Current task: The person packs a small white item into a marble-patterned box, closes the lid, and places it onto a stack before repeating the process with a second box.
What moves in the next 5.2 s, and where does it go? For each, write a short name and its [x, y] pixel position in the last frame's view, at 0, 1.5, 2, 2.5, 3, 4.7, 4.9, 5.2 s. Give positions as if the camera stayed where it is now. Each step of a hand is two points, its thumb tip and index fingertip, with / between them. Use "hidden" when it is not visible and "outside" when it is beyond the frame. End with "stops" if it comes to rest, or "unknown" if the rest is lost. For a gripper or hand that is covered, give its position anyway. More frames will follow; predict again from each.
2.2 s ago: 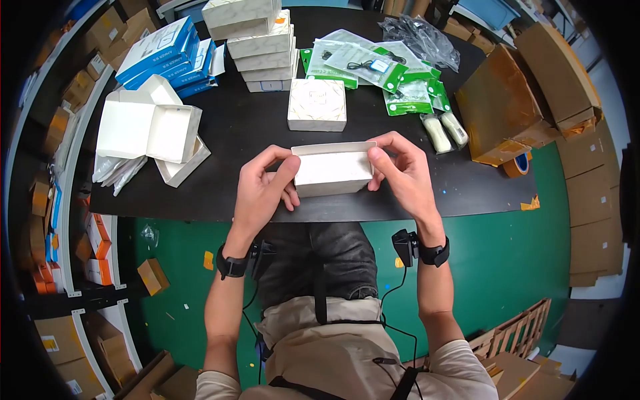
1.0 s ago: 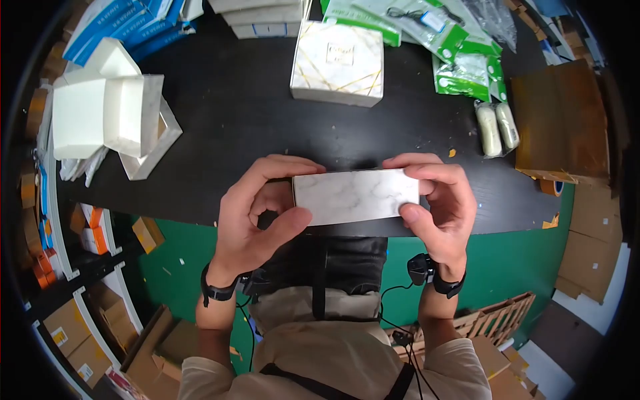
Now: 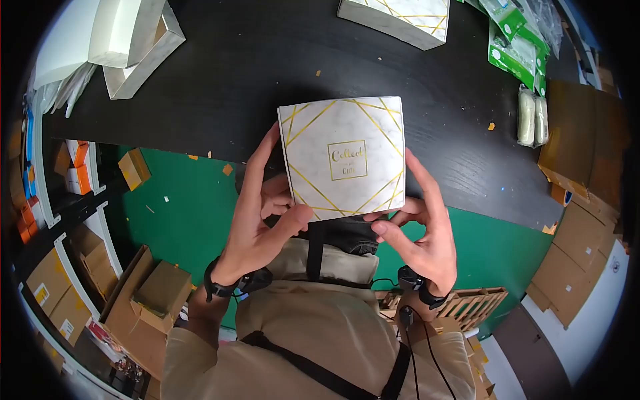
left hand: [308, 207]/[267, 127] [310, 189]/[275, 112] [310, 195]/[278, 113] [312, 192]/[278, 109] [314, 185]/[278, 108] stops
right hand: [373, 222]/[400, 154] [406, 126]/[407, 111] [408, 125]/[408, 113] stops

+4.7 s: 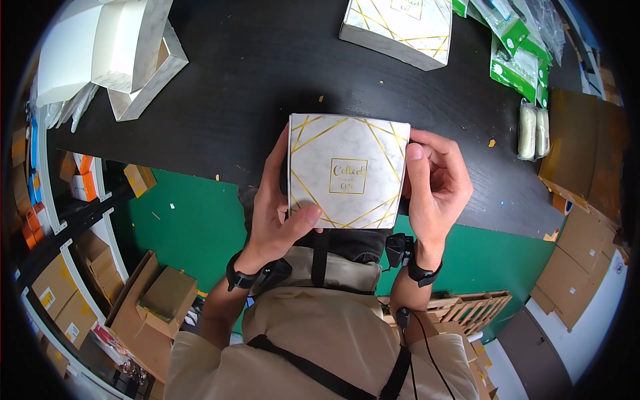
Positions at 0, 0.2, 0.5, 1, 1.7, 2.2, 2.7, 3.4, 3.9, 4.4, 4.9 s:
marble-patterned gift box: [347, 171] [347, 171] [347, 171] [347, 171] [347, 171] [347, 172] [347, 171] [340, 189] [323, 219] [277, 239] [306, 182]

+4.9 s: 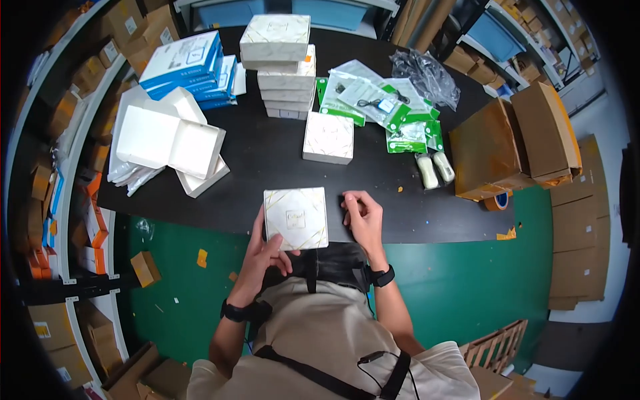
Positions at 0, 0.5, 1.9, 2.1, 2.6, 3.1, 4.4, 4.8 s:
marble-patterned gift box: [296, 218] [306, 205] [311, 197] [311, 199] [288, 193] [265, 175] [261, 128] [261, 128]
left hand: [279, 233]/[268, 206] [285, 213]/[278, 198] [293, 218]/[281, 186] [296, 219]/[281, 187] [267, 206]/[257, 184] [250, 199]/[241, 181] [260, 152]/[266, 134] [317, 186]/[315, 155]
right hand: [346, 197]/[343, 196] [334, 211]/[336, 194] [332, 217]/[327, 188] [333, 219]/[327, 190] [317, 213]/[305, 182] [299, 193]/[280, 166] [336, 199]/[327, 194] [345, 182]/[351, 155]

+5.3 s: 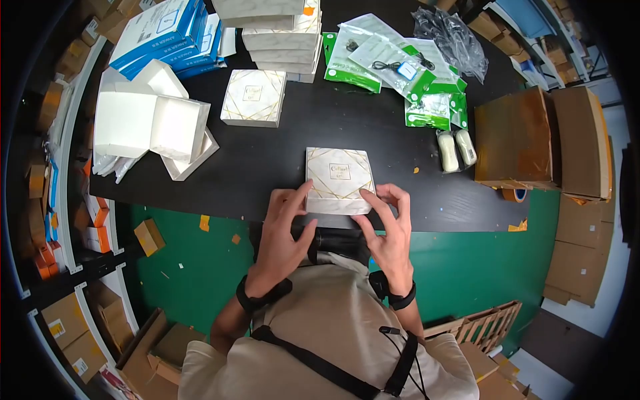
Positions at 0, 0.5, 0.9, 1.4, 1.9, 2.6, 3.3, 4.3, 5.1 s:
marble-patterned gift box: [339, 180] [335, 181] [333, 198] [332, 202] [332, 194] [333, 187] [328, 200] [336, 175] [339, 168]
left hand: [312, 226]/[312, 184] [318, 217]/[310, 175] [310, 219]/[302, 187] [303, 202]/[295, 173] [312, 165]/[305, 142] [301, 208]/[305, 164] [296, 229]/[303, 198] [308, 191]/[307, 153] [304, 159]/[310, 148]
right hand: [359, 217]/[366, 191] [365, 205]/[367, 193] [402, 128]/[411, 111] [376, 163]/[398, 129] [365, 173]/[382, 136] [372, 204]/[361, 175] [355, 232]/[348, 208] [373, 195]/[368, 162] [375, 156]/[366, 152]

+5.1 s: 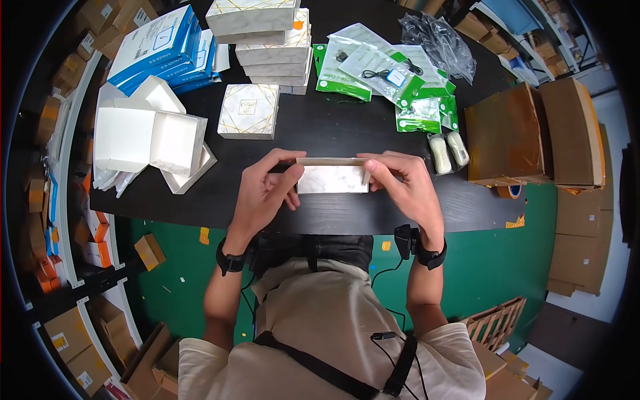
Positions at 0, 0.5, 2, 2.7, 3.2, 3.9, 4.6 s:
marble-patterned gift box: [333, 176] [334, 176] [240, 103] [246, 103] stops
marble-patterned box with blue labels: [171, 141] [171, 141] [167, 147] [151, 161] [352, 194] [351, 191] [342, 198]
small white item in plastic wrap: [439, 154] [439, 154] [439, 154] [439, 154] [441, 153] [365, 202] [341, 204]
left hand: [300, 169]/[305, 158] [297, 179]/[304, 160] [179, 187]/[172, 173] [181, 193]/[177, 193] [321, 248]/[335, 242] [330, 229]/[334, 224] [307, 187]/[300, 165]
right hand: [367, 163]/[359, 159] [368, 179]/[362, 162] [264, 136]/[257, 98] [399, 156]/[405, 135] [437, 162]/[450, 153] [366, 211]/[377, 193] [382, 164]/[384, 151]

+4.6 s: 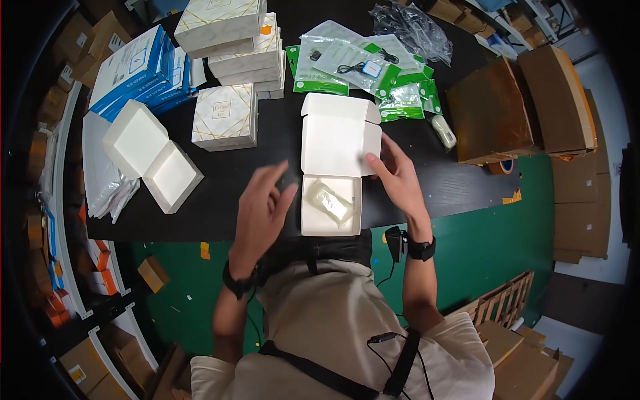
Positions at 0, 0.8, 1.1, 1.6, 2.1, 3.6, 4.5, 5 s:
marble-patterned box with blue labels: [332, 195] [337, 212] [331, 216] [332, 195] [331, 186] stops
left hand: [294, 189]/[284, 168] [305, 228]/[307, 193] [294, 237]/[309, 210] [305, 215]/[301, 182] [303, 206]/[300, 174] [301, 169]/[305, 170] [303, 170]/[305, 172] [303, 193]/[303, 173]
right hand: [367, 156]/[368, 143] [366, 232]/[368, 198] [366, 243]/[359, 213] [365, 215]/[366, 186] [367, 199]/[363, 173] [371, 160]/[360, 166] [371, 161]/[361, 167] [368, 179]/[359, 170]

